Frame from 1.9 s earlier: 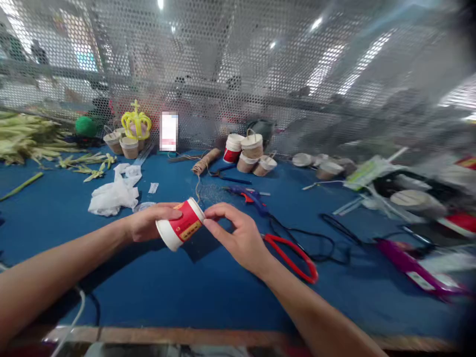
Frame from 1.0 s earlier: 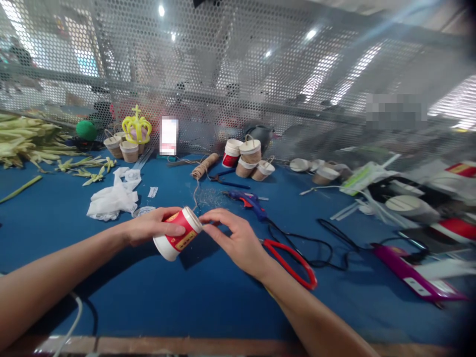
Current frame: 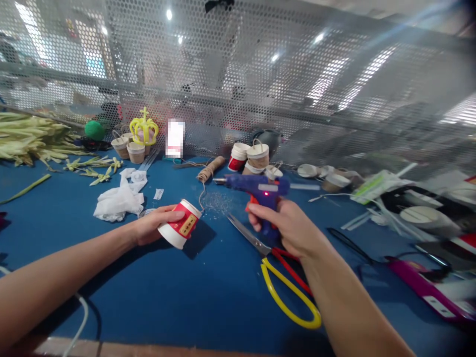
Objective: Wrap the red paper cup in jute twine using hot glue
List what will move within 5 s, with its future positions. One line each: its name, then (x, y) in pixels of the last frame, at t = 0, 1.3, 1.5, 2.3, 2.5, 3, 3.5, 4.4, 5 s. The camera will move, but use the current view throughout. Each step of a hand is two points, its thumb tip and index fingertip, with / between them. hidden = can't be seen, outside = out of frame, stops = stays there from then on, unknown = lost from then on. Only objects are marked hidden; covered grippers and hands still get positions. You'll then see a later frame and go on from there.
blue hot glue gun: (260, 193) (248, 228) (248, 228) (248, 227) stops
left hand: (186, 213)/(194, 217) (188, 214)/(195, 231) stops
right hand: (247, 206)/(254, 214) (235, 236)/(239, 245) (235, 236)/(244, 248) (235, 236)/(242, 249) (237, 236)/(243, 249) (235, 233)/(235, 239) (238, 237)/(248, 252) (239, 237)/(243, 247) (238, 236)/(241, 247)

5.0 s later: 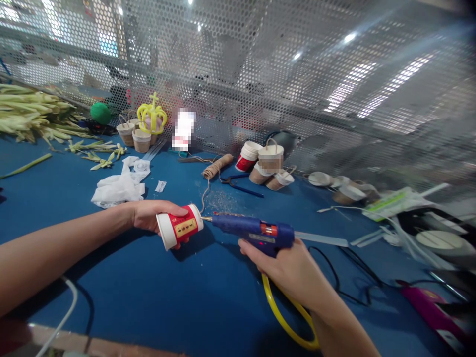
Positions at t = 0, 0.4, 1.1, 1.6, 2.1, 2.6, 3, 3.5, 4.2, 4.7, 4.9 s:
blue hot glue gun: (259, 233) (256, 235) (255, 234) (254, 233) (256, 231) (255, 234) (254, 229) (259, 230) (255, 224) (249, 226) (250, 227)
right hand: (241, 241)/(243, 253) (243, 245)/(237, 251) (243, 242)/(254, 259) (239, 242)/(246, 256) (240, 239)/(242, 250) (242, 243)/(256, 261) (239, 239)/(241, 251) (242, 239)/(247, 254) (235, 234)/(238, 250) (232, 237)/(237, 253) (232, 238)/(235, 255)

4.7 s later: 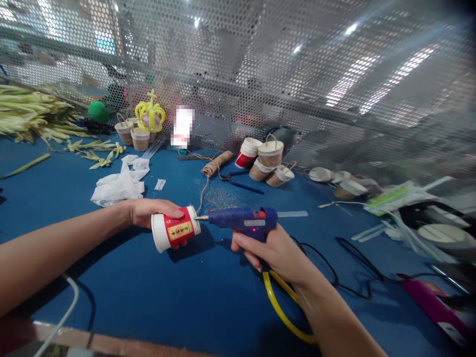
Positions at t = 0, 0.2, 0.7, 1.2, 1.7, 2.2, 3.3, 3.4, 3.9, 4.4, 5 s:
right hand: (232, 233)/(237, 249) (232, 234)/(236, 251) (232, 239)/(239, 255) (234, 236)/(239, 253) (235, 237)/(240, 252) (234, 238)/(241, 253) (235, 244)/(241, 257) (235, 238)/(239, 253) (234, 240)/(241, 255) (234, 241)/(239, 256) (236, 246)/(243, 259)

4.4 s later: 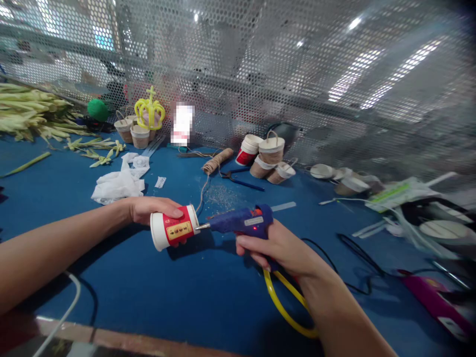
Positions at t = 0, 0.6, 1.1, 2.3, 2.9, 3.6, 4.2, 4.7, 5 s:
red paper cup: (176, 227) (175, 227) (176, 228) (177, 230) (184, 217) (189, 220) (191, 227) (198, 216) (202, 212)
blue hot glue gun: (248, 222) (248, 224) (258, 219) (262, 211) (268, 198) (259, 202) (264, 208) stops
left hand: (182, 214)/(191, 231) (182, 215)/(190, 231) (188, 236)/(193, 226) (188, 244)/(191, 224) (188, 235)/(195, 203) (192, 237)/(201, 203) (190, 236)/(204, 208) (199, 232)/(201, 190) (198, 211)/(191, 180)
right hand: (234, 237)/(240, 252) (237, 243)/(243, 255) (240, 233)/(245, 248) (247, 221)/(244, 231) (256, 197)/(259, 208) (258, 203)/(259, 207) (206, 220)/(210, 228) (217, 216)/(218, 224) (222, 213)/(223, 221)

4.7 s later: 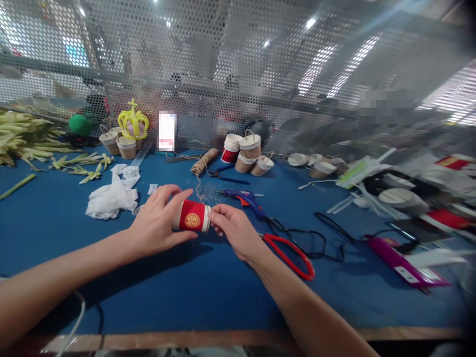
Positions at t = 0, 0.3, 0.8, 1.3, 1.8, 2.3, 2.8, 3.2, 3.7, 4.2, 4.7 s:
red paper cup: (191, 216) (195, 212) (187, 220) (187, 226) (189, 231) (183, 223) (179, 213) stops
blue hot glue gun: (246, 199) (246, 199) (246, 199) (246, 199) (246, 199) (246, 199) (248, 185) (239, 200) (242, 210) (237, 212) (235, 212)
jute twine strand: (199, 191) (198, 189) (195, 193) (198, 194) (194, 194) (187, 190) stops
left hand: (194, 231)/(191, 192) (191, 211)/(181, 183) (194, 225)/(198, 212) (193, 229)/(197, 217) (194, 229)/(198, 214) (188, 210)/(186, 213) (185, 201)/(182, 203) stops
right hand: (208, 213)/(210, 220) (212, 210)/(214, 217) (207, 219)/(207, 227) (209, 209)/(207, 215) (197, 220)/(187, 220) (252, 191)/(251, 195) (247, 197)/(247, 191) (228, 212)/(225, 218) (230, 222)/(240, 234) stops

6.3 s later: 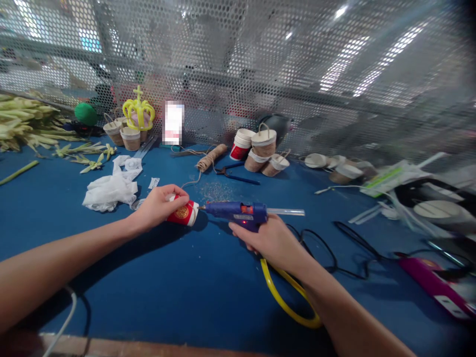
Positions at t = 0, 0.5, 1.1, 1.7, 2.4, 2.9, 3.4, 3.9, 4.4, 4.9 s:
blue hot glue gun: (242, 213) (241, 211) (243, 212) (241, 209) (242, 209) (251, 206) (252, 209) (252, 211) (253, 206) (255, 204)
left hand: (191, 199)/(187, 202) (190, 198)/(186, 201) (191, 198)/(186, 201) (191, 199)/(186, 201) (192, 197)/(186, 200) (191, 191)/(187, 195) stops
right hand: (231, 224)/(243, 240) (229, 220)/(242, 237) (231, 223)/(243, 238) (228, 218)/(236, 233) (229, 218)/(235, 233) (233, 216)/(238, 232) (233, 218)/(238, 235) (232, 221)/(238, 236) (234, 217)/(239, 232) (237, 212)/(238, 228)

